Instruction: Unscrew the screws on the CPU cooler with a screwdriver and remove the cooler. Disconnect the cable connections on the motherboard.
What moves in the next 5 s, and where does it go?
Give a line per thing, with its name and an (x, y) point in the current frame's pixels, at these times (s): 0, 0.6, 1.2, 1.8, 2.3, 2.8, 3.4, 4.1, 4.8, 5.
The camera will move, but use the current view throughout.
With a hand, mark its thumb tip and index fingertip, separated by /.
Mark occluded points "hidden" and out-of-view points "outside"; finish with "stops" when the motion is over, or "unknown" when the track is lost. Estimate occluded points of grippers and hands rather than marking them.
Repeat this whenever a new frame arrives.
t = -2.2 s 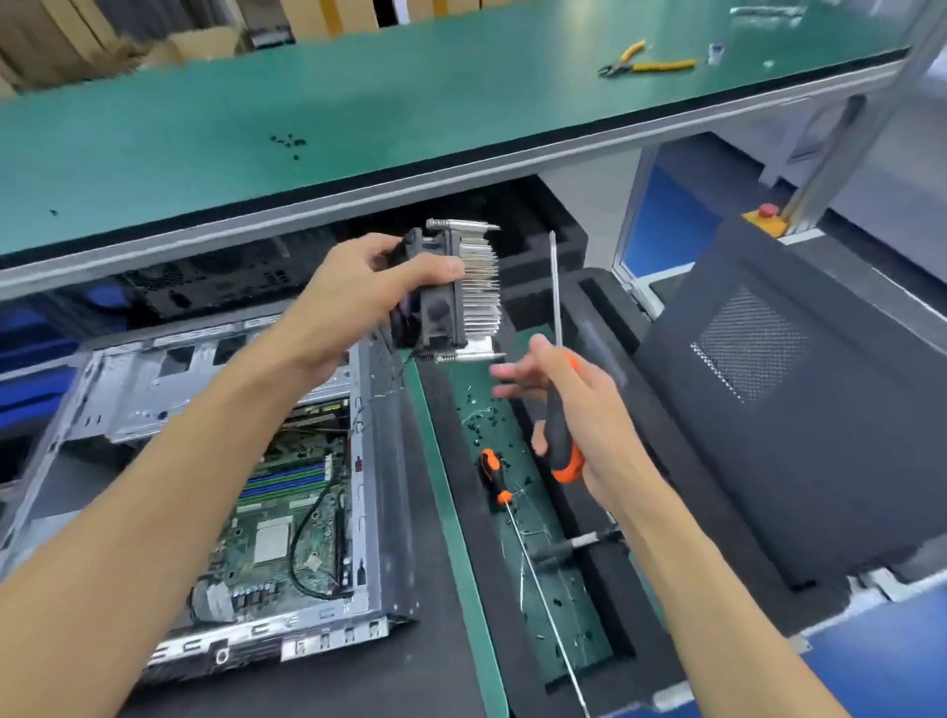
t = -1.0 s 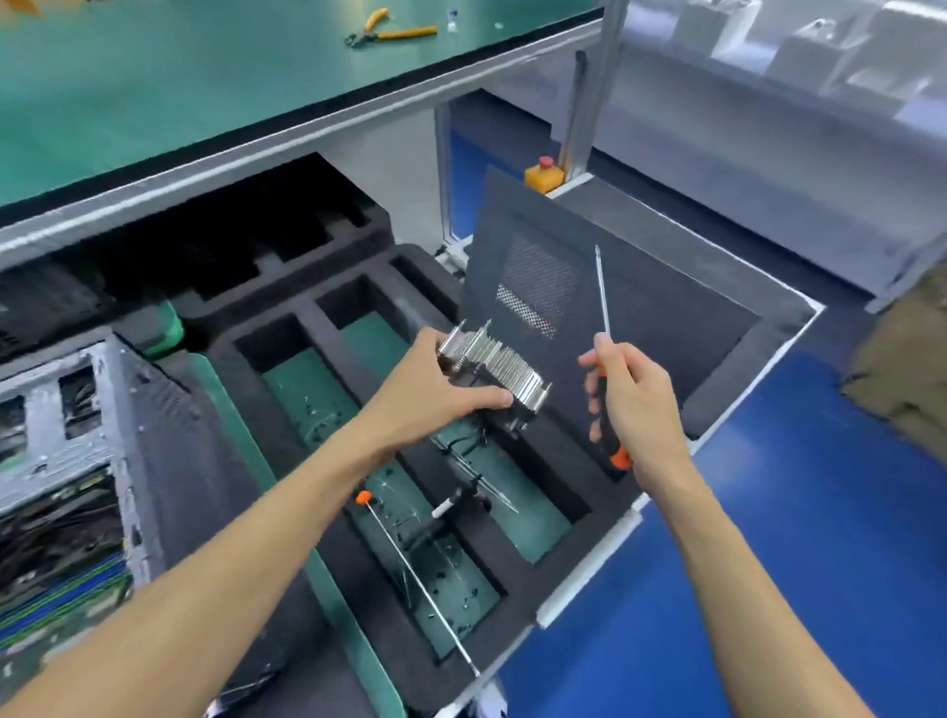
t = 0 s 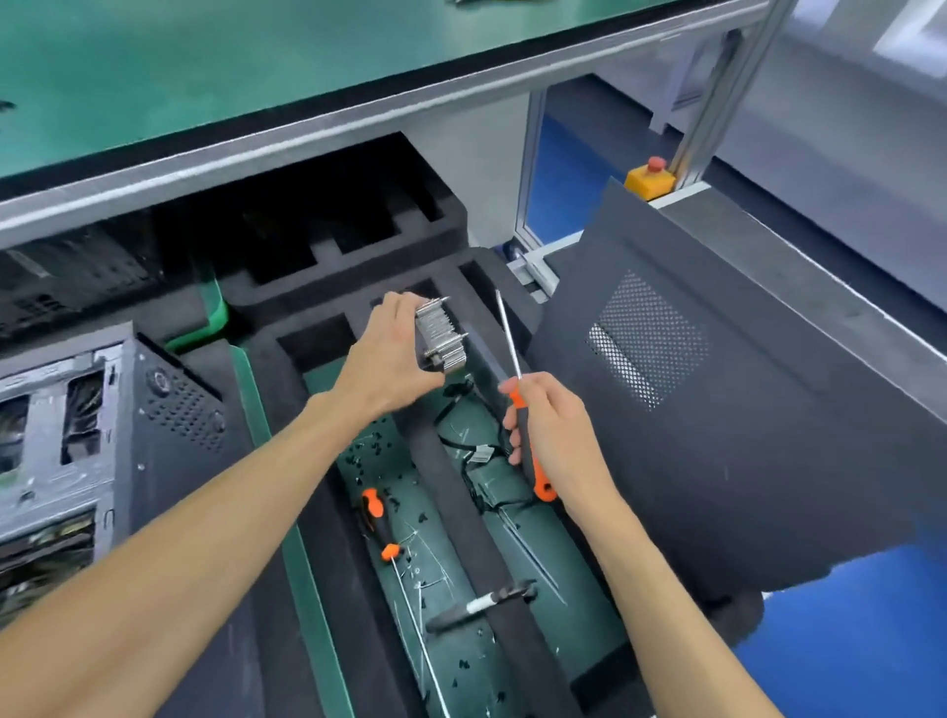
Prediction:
CPU cooler with fan: (438, 338) (466, 408) (448, 391) stops
orange and black screwdriver: (527, 422) (522, 426) (495, 429) (114, 519) (156, 594) (275, 638) (256, 617) (471, 660) outside outside
left hand: (445, 374)/(429, 310) (466, 441)/(435, 386) (451, 413)/(422, 330) outside (15, 654)/(39, 629) outside outside (293, 690)/(290, 698) outside outside
right hand: (519, 390)/(497, 395) (513, 396)/(492, 400) (482, 397)/(463, 404) (105, 481)/(54, 473) (162, 548)/(128, 536) (271, 624)/(252, 616) (252, 599)/(230, 591) (458, 665)/(456, 647) (535, 713)/outside (483, 665)/(447, 671)

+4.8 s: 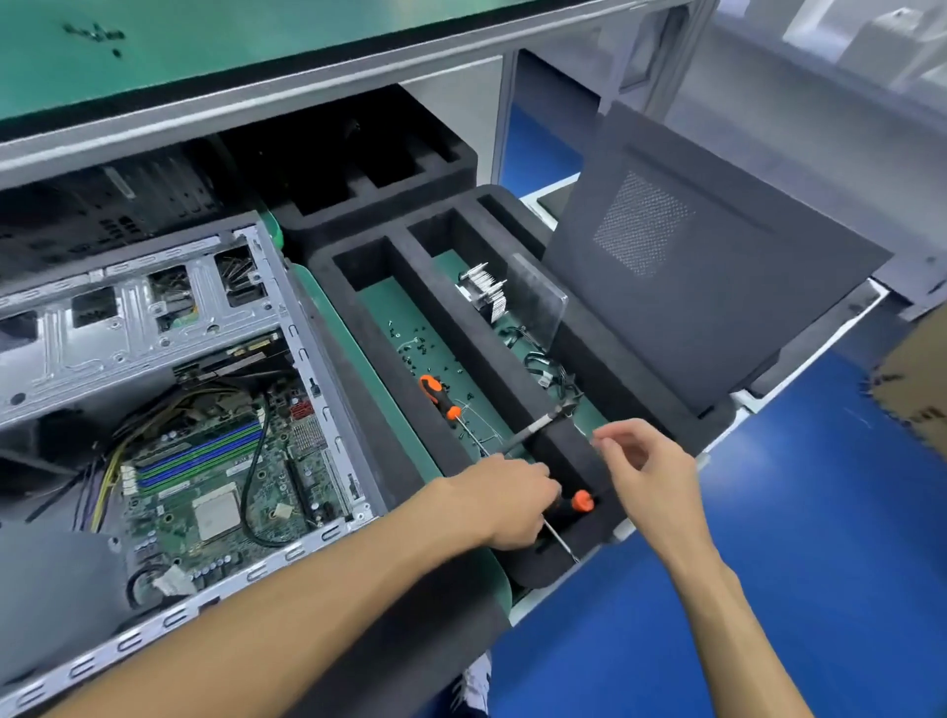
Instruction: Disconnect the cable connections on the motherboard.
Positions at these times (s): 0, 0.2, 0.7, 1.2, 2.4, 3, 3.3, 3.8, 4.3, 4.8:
long black cable: (244, 511) (244, 511) (244, 511) (244, 511) (244, 511) (287, 482) (298, 484) (228, 476) (180, 573) (180, 573)
short black cable with white connector: (152, 577) (152, 577) (152, 577) hidden (190, 551) hidden hidden hidden hidden hidden
left hand: (534, 502)/(539, 492) (491, 448)/(522, 466) (158, 519)/(184, 520) (194, 568)/(155, 588) (202, 510)/(173, 548) (330, 473)/(286, 504) (341, 480)/(283, 512) (250, 439)/(223, 477) (263, 467)/(288, 449) (301, 390)/(284, 395)
right hand: (603, 442)/(592, 441) (579, 386)/(560, 384) (197, 365)/(167, 371) (195, 421)/(178, 441) (175, 383)/(154, 397) (287, 343)/(291, 292) (289, 343)/(292, 293) (287, 340)/(290, 291) (302, 307)/(293, 305) (297, 313)/(301, 315)

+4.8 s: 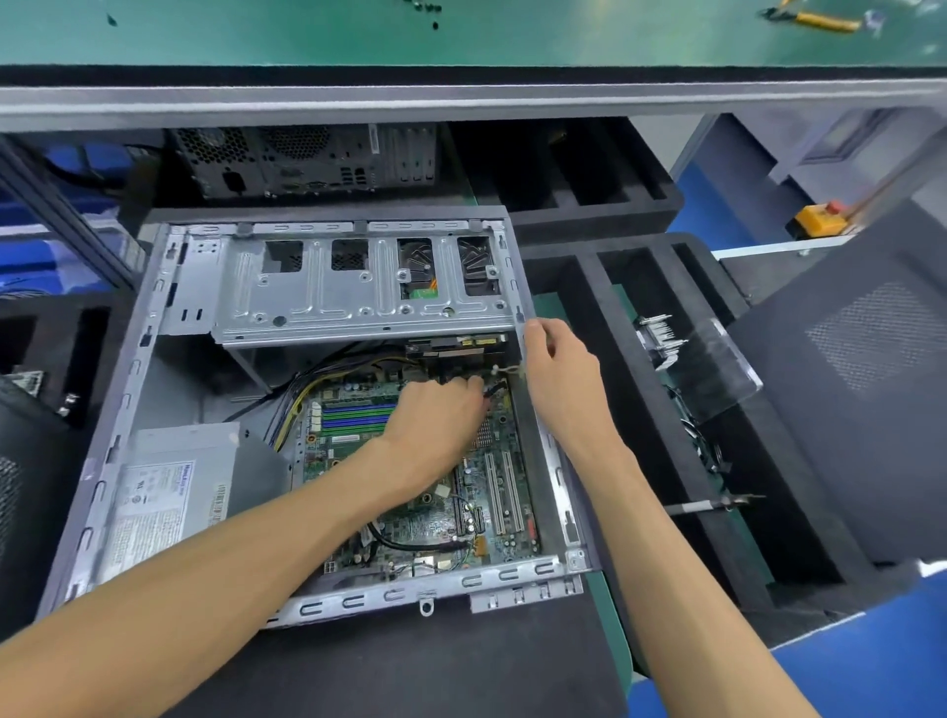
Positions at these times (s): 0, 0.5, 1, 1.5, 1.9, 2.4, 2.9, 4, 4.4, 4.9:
left hand: (494, 391)/(471, 387) (489, 373)/(475, 395) (469, 374)/(465, 392) (487, 430)/(506, 365) (498, 398)/(493, 385) (501, 382)/(498, 393) (498, 399)/(495, 397) (335, 405)/(324, 386) (387, 372)/(379, 361) (371, 371)/(379, 353)
right hand: (534, 323)/(523, 321) (535, 319)/(516, 339) (535, 317)/(517, 325) (535, 317)/(518, 324) (536, 319)/(519, 324) (536, 318)/(519, 327) (535, 316)/(520, 321) (381, 434)/(361, 388) (415, 430)/(417, 383) (409, 427)/(420, 380)

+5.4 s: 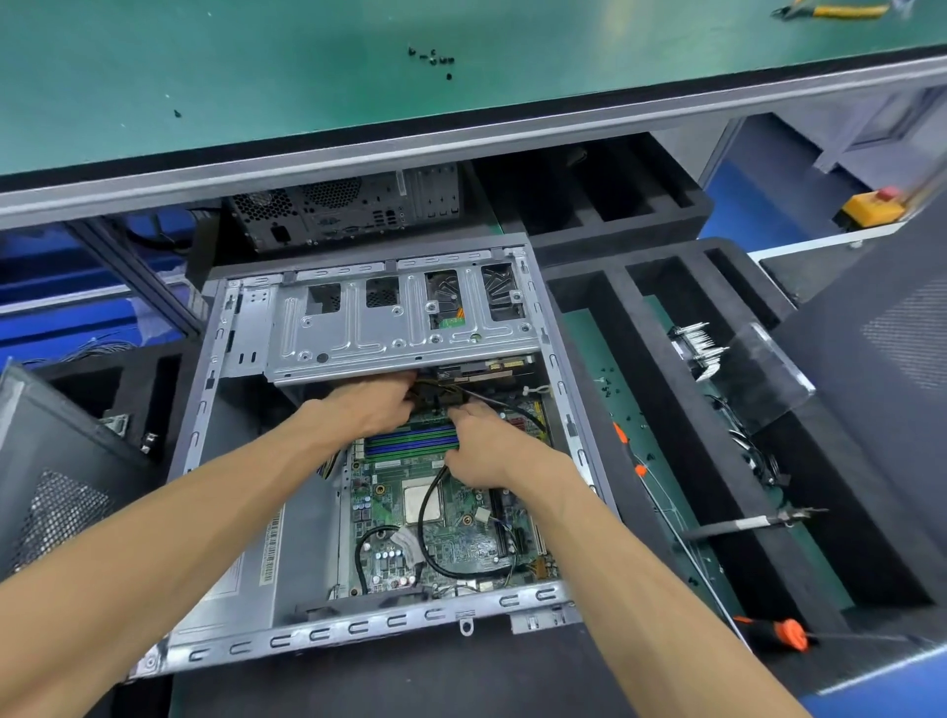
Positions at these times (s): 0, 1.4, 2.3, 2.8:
left hand: (410, 397)/(411, 381) (442, 398)/(425, 405) stops
right hand: (453, 449)/(456, 402) (466, 441)/(478, 413) (469, 457)/(483, 404) (473, 457)/(482, 398)

